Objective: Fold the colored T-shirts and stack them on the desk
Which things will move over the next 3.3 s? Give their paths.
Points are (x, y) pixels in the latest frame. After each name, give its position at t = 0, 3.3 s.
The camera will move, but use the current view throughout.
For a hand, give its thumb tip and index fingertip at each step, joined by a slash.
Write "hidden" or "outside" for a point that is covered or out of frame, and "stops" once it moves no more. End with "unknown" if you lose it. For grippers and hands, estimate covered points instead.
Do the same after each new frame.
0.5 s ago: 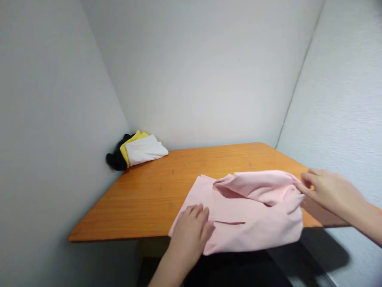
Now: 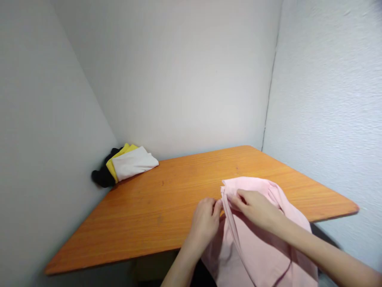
pink T-shirt: (260, 235) (213, 196)
left hand: (219, 202)/(221, 213) (47, 265)/outside
right hand: (230, 194)/(242, 208) (212, 195)/(211, 184)

